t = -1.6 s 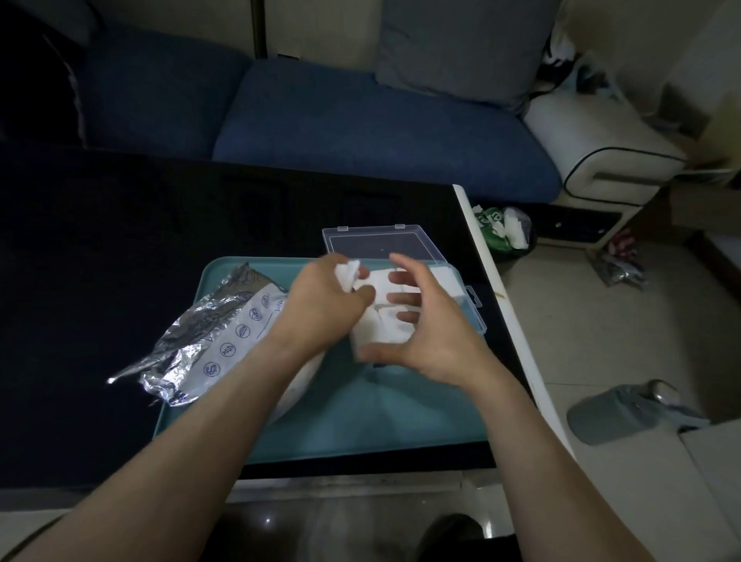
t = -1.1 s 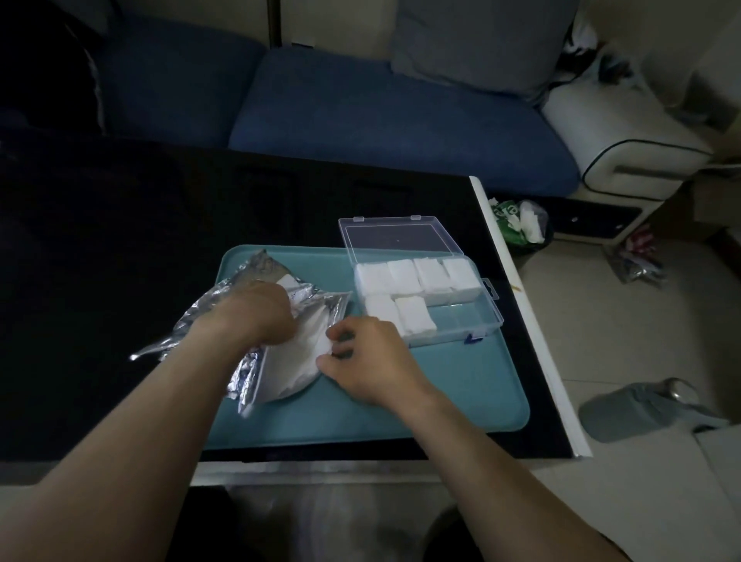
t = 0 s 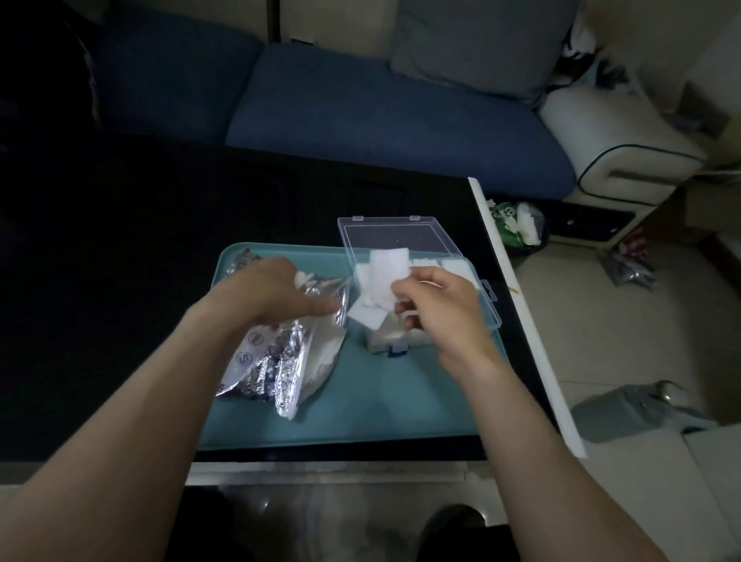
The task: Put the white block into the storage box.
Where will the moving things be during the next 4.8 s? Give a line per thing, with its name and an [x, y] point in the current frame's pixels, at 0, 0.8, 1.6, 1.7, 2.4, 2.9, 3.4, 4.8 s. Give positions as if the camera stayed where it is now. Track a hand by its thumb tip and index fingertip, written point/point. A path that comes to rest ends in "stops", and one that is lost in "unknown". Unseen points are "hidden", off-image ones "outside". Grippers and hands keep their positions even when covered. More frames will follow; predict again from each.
silver foil bag: [276, 348] [246, 325] stops
stack of white square pads: [382, 285] [430, 261] [425, 264] [425, 262] [435, 270] [435, 268] [433, 278] [413, 322]
left hand: [339, 303]/[295, 306] [414, 259]/[415, 275] [417, 271]/[429, 271] [413, 270]/[422, 272] [407, 282]/[410, 284] [420, 268]/[429, 281] [424, 258]/[437, 286] [412, 320]/[407, 276]
right hand: [393, 289]/[395, 278] [449, 265]/[447, 261] [435, 265]/[439, 253] [436, 264]/[440, 254] [461, 272]/[472, 259] [456, 264]/[459, 262] [437, 273]/[447, 258] [396, 355]/[415, 271]

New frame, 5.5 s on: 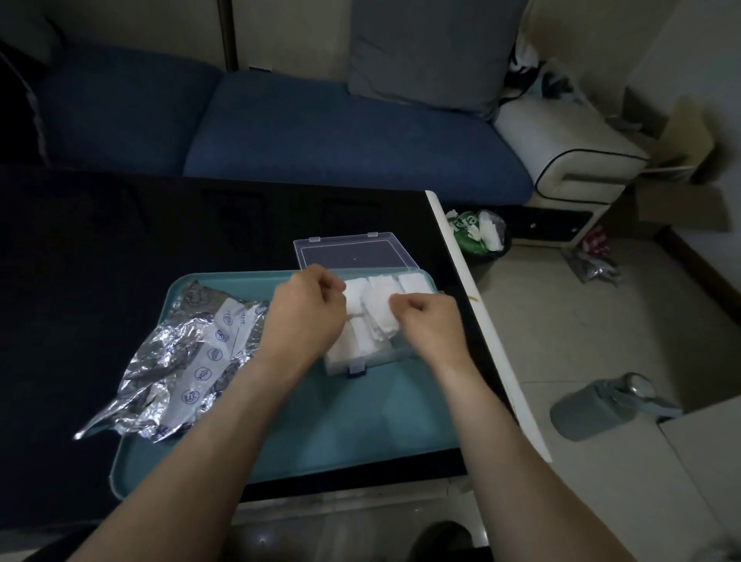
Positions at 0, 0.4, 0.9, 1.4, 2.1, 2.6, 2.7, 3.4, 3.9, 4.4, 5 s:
silver foil bag: [191, 363] [191, 363] [191, 363] [191, 363] [198, 373] [203, 383] [203, 383] [211, 393] [204, 396] [206, 393] [175, 379]
stack of white square pads: [381, 308] [390, 312] [398, 328] [394, 335] stops
stack of white square pads: hidden hidden hidden hidden hidden hidden hidden [261, 384] [288, 338] [302, 332] [329, 309]
left hand: [329, 290]/[343, 287] [344, 339]/[355, 320] [370, 341]/[370, 327] [338, 297]/[344, 300] [240, 339]/[244, 329] [238, 339]/[247, 333] [240, 339]/[247, 333] [246, 344]/[247, 338] [244, 342]/[248, 328] [264, 342]/[249, 320] [297, 384]/[282, 311]
right hand: [396, 299]/[406, 330] [410, 303]/[415, 331] [420, 325]/[417, 332] [414, 311]/[395, 302] [260, 389]/[279, 339] [251, 393]/[258, 365] [251, 391]/[257, 359] [241, 423]/[257, 374] [291, 356]/[291, 333] [310, 344]/[313, 329] [340, 315]/[343, 296]

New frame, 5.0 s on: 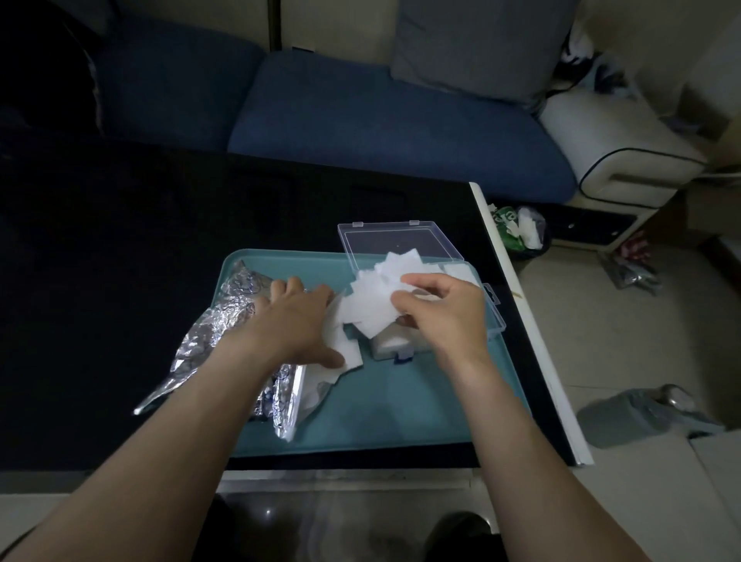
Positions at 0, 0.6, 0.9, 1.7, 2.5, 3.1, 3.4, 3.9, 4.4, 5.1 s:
stack of white square pads: [384, 293] [403, 285] [409, 283] [419, 287] [413, 310] [407, 300] [400, 290] [405, 287] [412, 328] [394, 332]
left hand: [348, 363]/[334, 292] [416, 287]/[428, 280] [410, 291]/[415, 286] [420, 311]/[411, 313] [405, 320]/[422, 303] [393, 256]/[417, 282] [384, 257]/[406, 273] [370, 254]/[389, 266] [415, 281]/[412, 332] [403, 264]/[420, 311]
right hand: [395, 300]/[400, 281] [416, 286]/[417, 271] [434, 280]/[438, 278] [452, 279]/[452, 276] [428, 312]/[432, 309] [421, 294]/[419, 290] [390, 289]/[412, 284] [423, 290]/[440, 285] [409, 330]/[411, 303] [393, 337]/[397, 294]

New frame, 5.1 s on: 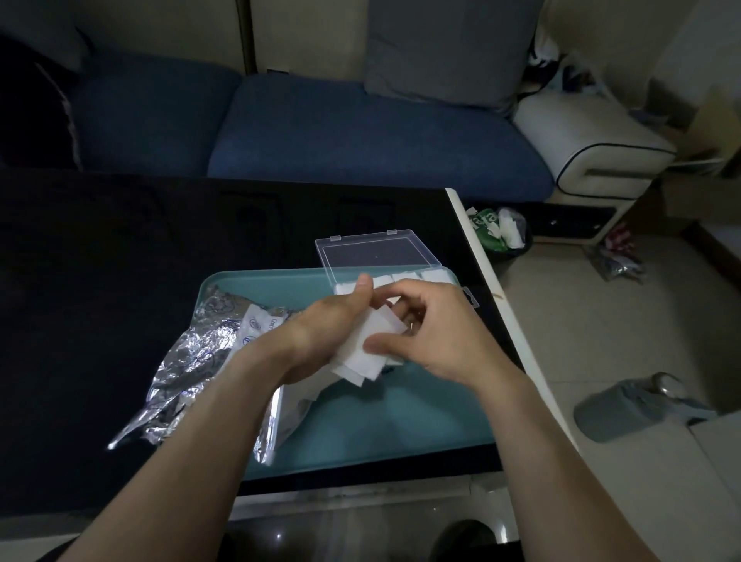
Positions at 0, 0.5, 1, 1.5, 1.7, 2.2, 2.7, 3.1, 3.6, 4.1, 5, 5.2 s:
stack of white square pads: [367, 344] [381, 300] [375, 308] [367, 314] [364, 321] [366, 333] [362, 339] [364, 330] [366, 328] [371, 329] [451, 287] [429, 318]
left hand: [371, 276]/[392, 321] [344, 287]/[366, 307] [383, 295]/[392, 300] [395, 310]/[395, 312] [401, 320]/[403, 308] [400, 314]/[408, 314] [397, 328]/[402, 321] [402, 321]/[404, 321] [402, 320]/[406, 314] [405, 328]/[408, 320] [401, 331]/[403, 321] [404, 353]/[401, 342]
right hand: [365, 349]/[367, 306] [390, 301]/[403, 283] [381, 298]/[392, 268] [344, 361]/[352, 265] [342, 365]/[358, 253] [340, 378]/[344, 287] [343, 383]/[336, 294] [343, 370]/[349, 265] [344, 370]/[346, 287] [353, 372]/[350, 293] [460, 275]/[449, 256] [441, 307]/[438, 284]

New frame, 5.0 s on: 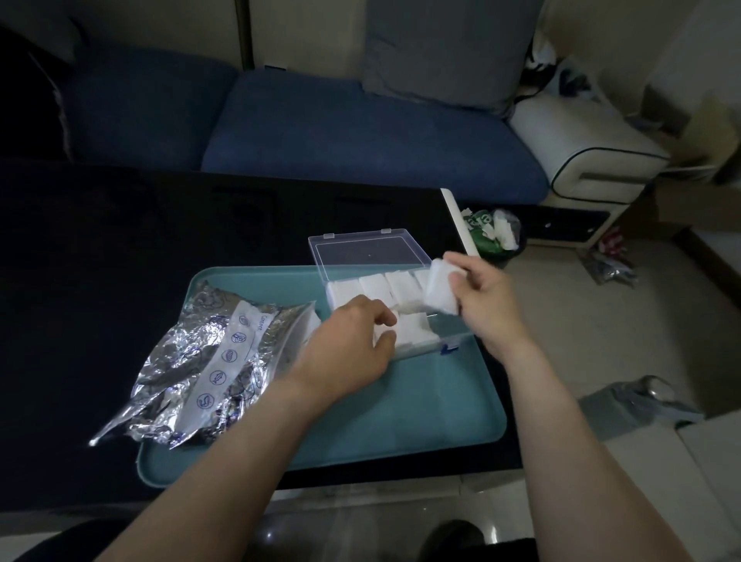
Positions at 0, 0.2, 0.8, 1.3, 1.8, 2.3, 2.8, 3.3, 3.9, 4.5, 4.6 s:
silver foil bag: [215, 365] [215, 365] [215, 365] [215, 365] [214, 373] [224, 373] [223, 378] [216, 376] [199, 375] stops
stack of white square pads: [442, 286] [420, 317] [418, 323] [413, 327] [420, 327] [420, 327] [420, 327] [420, 327] hidden hidden hidden
stack of white square pads: hidden hidden hidden hidden hidden hidden [284, 379] [308, 355] [367, 328] [396, 305] [398, 300]
left hand: [392, 330]/[393, 320] [395, 352]/[392, 341] [391, 340]/[386, 327] [327, 308]/[310, 304] [264, 337]/[274, 318] [259, 344]/[277, 328] [259, 347]/[282, 339] [265, 335]/[274, 317] [307, 348]/[293, 325] [326, 338]/[304, 335] [335, 316]/[318, 320]
right hand: [452, 275]/[441, 255] [433, 306]/[431, 283] [428, 304]/[435, 306] [427, 328]/[413, 329] [349, 310]/[336, 302] [309, 377]/[303, 334] [315, 368]/[310, 356] [317, 344]/[326, 357] [360, 332]/[367, 329] [390, 309]/[393, 304] [392, 303]/[396, 302]

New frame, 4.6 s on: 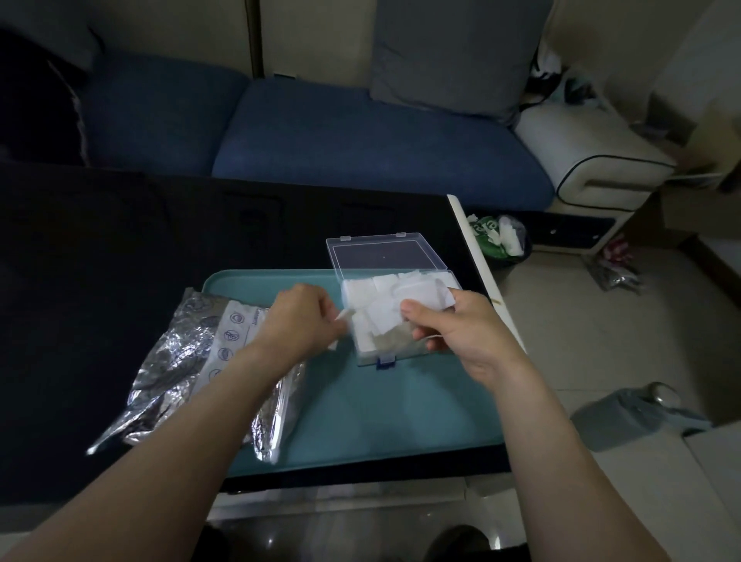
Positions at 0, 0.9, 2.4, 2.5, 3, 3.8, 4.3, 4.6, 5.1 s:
stack of white square pads: [408, 304] [415, 300] [424, 298] [427, 295] [402, 286] [401, 291] [410, 293] [415, 305] [413, 304]
left hand: [346, 319]/[329, 322] [375, 319]/[393, 313] [396, 305]/[408, 314] [388, 306]/[399, 310] [385, 287]/[393, 291] [391, 281]/[390, 290] [388, 284]/[387, 293] [395, 284]/[391, 284] [385, 285]/[400, 294]
right hand: [402, 306]/[405, 305] [407, 302]/[416, 301] [434, 295]/[439, 304] [441, 288]/[440, 299] [405, 294]/[418, 303] [406, 293]/[413, 329] [431, 287]/[442, 287] [429, 305]/[434, 289] [425, 300]/[436, 313]

